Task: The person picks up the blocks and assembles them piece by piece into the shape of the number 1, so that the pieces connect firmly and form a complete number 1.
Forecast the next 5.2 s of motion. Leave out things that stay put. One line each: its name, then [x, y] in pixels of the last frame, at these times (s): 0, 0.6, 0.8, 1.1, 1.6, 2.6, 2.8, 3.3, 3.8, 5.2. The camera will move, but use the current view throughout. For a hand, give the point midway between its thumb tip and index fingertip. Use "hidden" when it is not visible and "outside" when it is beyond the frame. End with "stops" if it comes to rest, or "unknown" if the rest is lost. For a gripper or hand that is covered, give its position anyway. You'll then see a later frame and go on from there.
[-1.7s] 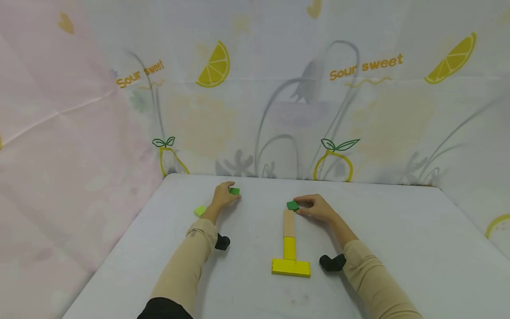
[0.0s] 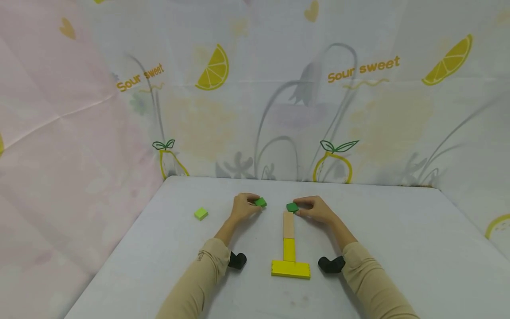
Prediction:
green square block: [261, 203] [271, 207] [274, 207] [276, 208] [277, 207] [280, 208] stops
left hand: [256, 204] [266, 207] [269, 208] [272, 209] stops

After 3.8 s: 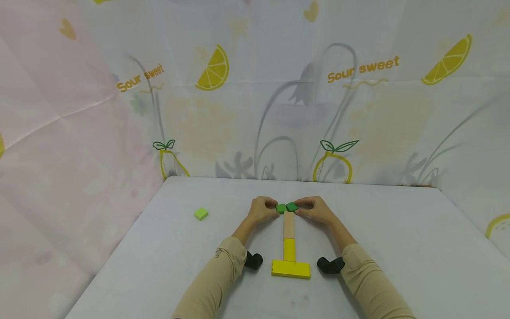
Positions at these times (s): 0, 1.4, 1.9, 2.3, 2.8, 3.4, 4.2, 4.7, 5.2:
left hand: [274, 210] [275, 210] [275, 209] [275, 210] [268, 206] [248, 202] [215, 205] [203, 209] [196, 213]

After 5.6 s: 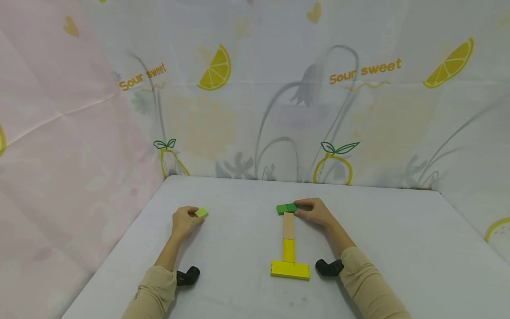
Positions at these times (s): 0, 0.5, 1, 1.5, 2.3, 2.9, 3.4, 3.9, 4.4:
lime green square block: [202, 213] [210, 209] [219, 207] [231, 205] [244, 204] [252, 204] [258, 204] [265, 206] [269, 207]
left hand: [195, 215] [204, 211] [213, 209] [224, 206] [239, 205] [246, 206] [253, 206] [261, 206] [264, 209]

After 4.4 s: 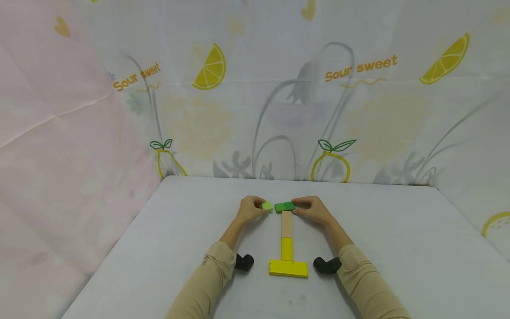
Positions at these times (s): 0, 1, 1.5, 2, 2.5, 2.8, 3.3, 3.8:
left hand: [262, 208] [267, 210] [270, 210] stops

